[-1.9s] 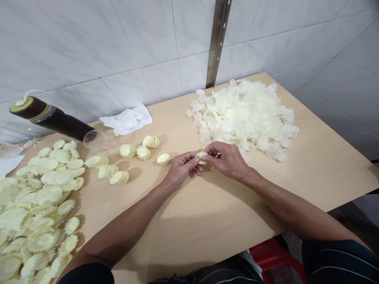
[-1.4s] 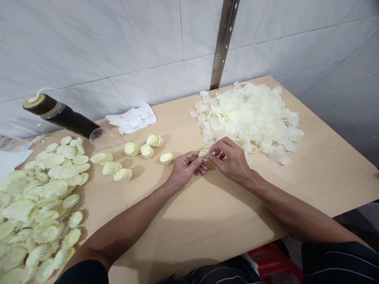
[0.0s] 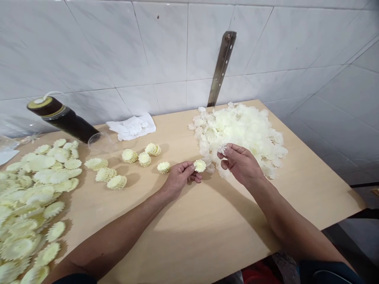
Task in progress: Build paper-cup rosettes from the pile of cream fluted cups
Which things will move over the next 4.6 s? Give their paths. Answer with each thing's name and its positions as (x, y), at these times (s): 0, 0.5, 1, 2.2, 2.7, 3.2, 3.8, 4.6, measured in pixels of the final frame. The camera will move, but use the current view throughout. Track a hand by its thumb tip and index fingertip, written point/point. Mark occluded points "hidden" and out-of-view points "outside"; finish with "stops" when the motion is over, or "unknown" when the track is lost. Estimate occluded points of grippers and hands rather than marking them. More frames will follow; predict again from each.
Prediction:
translucent fluted paper cup: (223, 148) (235, 141) hidden hidden hidden hidden hidden hidden
right hand: (222, 149)/(224, 153) (238, 139)/(236, 136) (204, 165)/(201, 164) (226, 145)/(226, 148) (229, 142)/(226, 147) (221, 152)/(219, 149) (202, 166)/(199, 167) (225, 149)/(226, 153)

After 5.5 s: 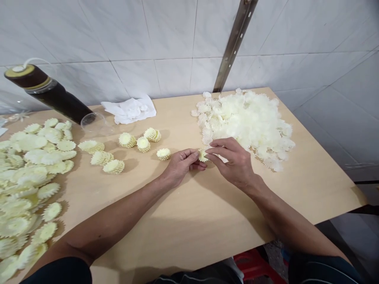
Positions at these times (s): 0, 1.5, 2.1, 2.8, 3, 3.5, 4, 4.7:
stack of cream fluted cups: (203, 155) (205, 160) (203, 157) (202, 156) (202, 156) (205, 157) (207, 157) (213, 165)
thin bunch of cream fluted cups: hidden hidden hidden hidden hidden hidden (211, 148) (239, 134)
left hand: (204, 153)/(204, 156) (207, 158)/(207, 159) (206, 155)/(205, 156) (203, 152)/(205, 156) (203, 153)/(205, 156) (206, 156)/(205, 158) (207, 157)/(206, 160) (212, 164)/(209, 168)
right hand: (210, 153)/(206, 152) (226, 139)/(227, 136) (211, 152)/(206, 151) (206, 154)/(202, 153) (206, 154)/(202, 153) (209, 152)/(203, 155) (215, 144)/(214, 150) (247, 128)/(243, 132)

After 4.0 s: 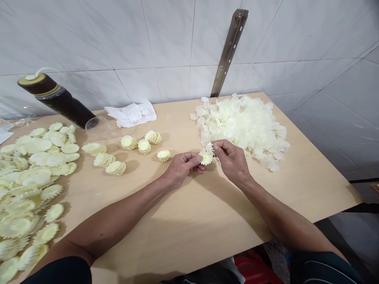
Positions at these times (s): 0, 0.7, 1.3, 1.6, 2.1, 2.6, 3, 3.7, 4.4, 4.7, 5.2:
stack of cream fluted cups: (205, 158) (211, 165) (198, 163) (196, 164) (194, 163) (193, 165) (191, 160) stops
thin bunch of cream fluted cups: (209, 148) (234, 135) (206, 153) (204, 156) (202, 157) (206, 155) (204, 155) (201, 155) (203, 157) (204, 159) (201, 157)
translucent fluted paper cup: hidden hidden hidden hidden hidden hidden hidden hidden hidden (208, 151) (228, 137)
left hand: (205, 157)/(205, 161) (210, 163)/(208, 168) (206, 157)/(203, 158) (205, 157)/(201, 160) (201, 154)/(198, 159) (201, 151)/(199, 159) (204, 157)/(198, 156) (204, 157)/(200, 163) (205, 159)/(202, 162) (204, 160)/(199, 162) (203, 158)/(198, 162)
right hand: (213, 145)/(212, 150) (241, 129)/(238, 133) (208, 156)/(206, 148) (204, 158)/(204, 152) (203, 153)/(205, 159) (207, 148)/(213, 163) (206, 148)/(210, 164) (209, 149)/(205, 147) (206, 152)/(206, 155) (210, 148)/(209, 154) (232, 135)/(230, 138)

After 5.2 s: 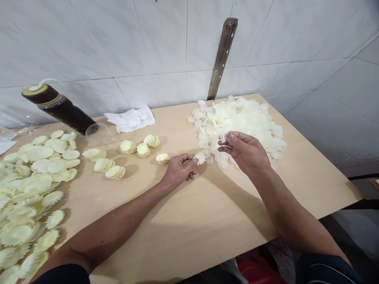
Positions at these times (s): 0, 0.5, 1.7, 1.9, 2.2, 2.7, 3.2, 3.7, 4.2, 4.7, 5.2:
translucent fluted paper cup: (224, 138) (216, 140) hidden hidden hidden hidden hidden hidden hidden hidden hidden
right hand: (227, 136)/(226, 139) (229, 126)/(217, 139) (198, 158)/(201, 155) (199, 157)/(203, 160) (201, 156)/(204, 161) (203, 155)/(204, 160) (202, 155)/(206, 161) (203, 151)/(205, 160) (202, 152)/(199, 159) (204, 153)/(202, 153) (201, 155)/(200, 156)

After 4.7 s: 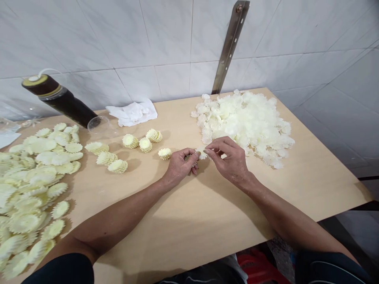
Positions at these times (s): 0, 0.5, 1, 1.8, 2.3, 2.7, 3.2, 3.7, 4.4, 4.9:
translucent fluted paper cup: hidden hidden (210, 147) (236, 127) hidden hidden hidden hidden hidden hidden
right hand: (207, 149)/(205, 149) (204, 150)/(203, 152) (213, 142)/(213, 147) (239, 127)/(238, 125) (202, 155)/(205, 152) (200, 158)/(206, 159) (211, 149)/(215, 158) (205, 152)/(207, 152) (205, 149)/(207, 152) (228, 133)/(227, 135)

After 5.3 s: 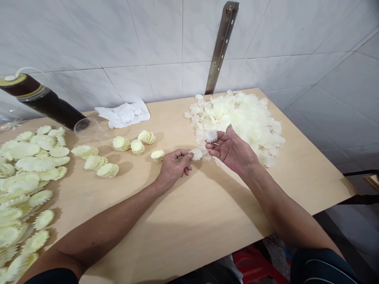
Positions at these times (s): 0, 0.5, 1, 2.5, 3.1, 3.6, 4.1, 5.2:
thin bunch of cream fluted cups: (196, 154) (196, 153) (195, 152) (199, 155) (196, 155) (196, 154) (197, 154) (206, 147)
translucent fluted paper cup: (210, 136) (218, 142) hidden hidden hidden hidden hidden hidden
right hand: (227, 123)/(212, 136) (214, 139)/(218, 148) (253, 123)/(255, 121) (201, 154)/(202, 161) (195, 158)/(196, 159) (214, 137)/(214, 143) (254, 119)/(256, 108) (211, 143)/(212, 148)

